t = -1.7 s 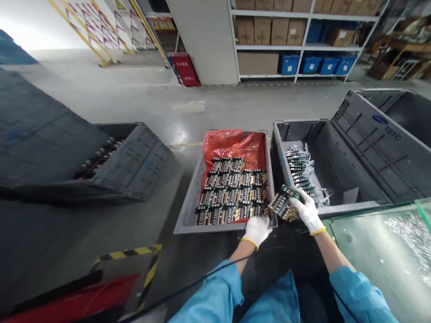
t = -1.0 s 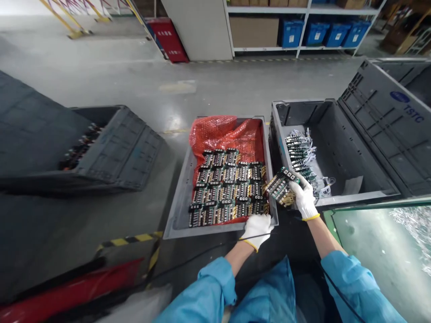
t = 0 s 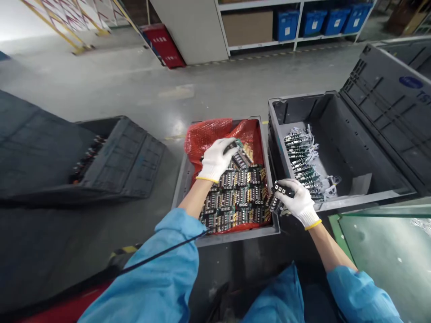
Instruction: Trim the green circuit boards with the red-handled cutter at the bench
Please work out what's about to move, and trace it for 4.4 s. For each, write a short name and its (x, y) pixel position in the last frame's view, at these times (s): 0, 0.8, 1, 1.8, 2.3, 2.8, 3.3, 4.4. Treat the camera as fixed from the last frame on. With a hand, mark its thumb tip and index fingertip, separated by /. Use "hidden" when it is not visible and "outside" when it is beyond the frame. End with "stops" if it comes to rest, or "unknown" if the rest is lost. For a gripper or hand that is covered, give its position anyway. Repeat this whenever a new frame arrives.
green circuit board with black connectors: (279, 197) (278, 193) (275, 194) (255, 158) stops
green circuit board with black connectors: hidden hidden hidden (279, 200) (237, 171) (203, 148) (205, 148) (207, 148)
left hand: (236, 149)/(236, 141) (272, 191)/(280, 169) (279, 197)/(287, 183) (261, 157)/(261, 149) (238, 165)/(237, 161) (211, 140)/(203, 140) (219, 155)/(214, 152) (207, 143)/(203, 142)
right hand: (277, 191)/(278, 184) (276, 189)/(278, 182) (281, 188)/(280, 180) (283, 182)/(280, 179) (287, 184)/(286, 178) (284, 185)/(283, 181) (283, 184)/(282, 180) (280, 185)/(280, 181)

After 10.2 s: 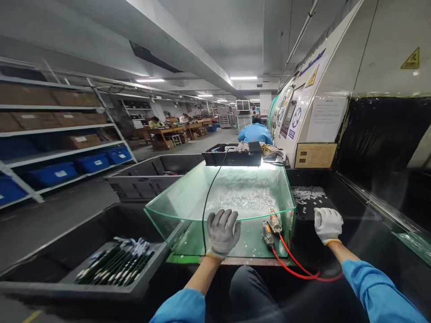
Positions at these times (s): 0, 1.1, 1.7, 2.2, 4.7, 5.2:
left hand: (235, 219)/(236, 214) (238, 218)/(236, 213) (237, 219)/(235, 214) (238, 218)/(235, 214) outside unknown

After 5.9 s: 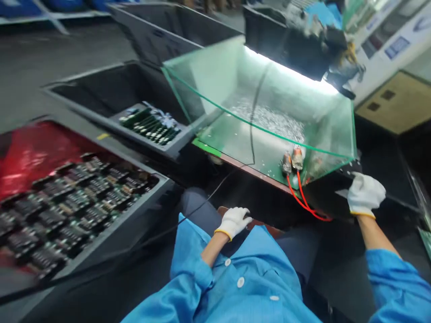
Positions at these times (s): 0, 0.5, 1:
left hand: (250, 217)/(247, 213) (243, 216)/(245, 209) (213, 206)/(212, 201)
right hand: (357, 175)/(353, 172) (359, 175)/(360, 166) (253, 193)/(252, 187)

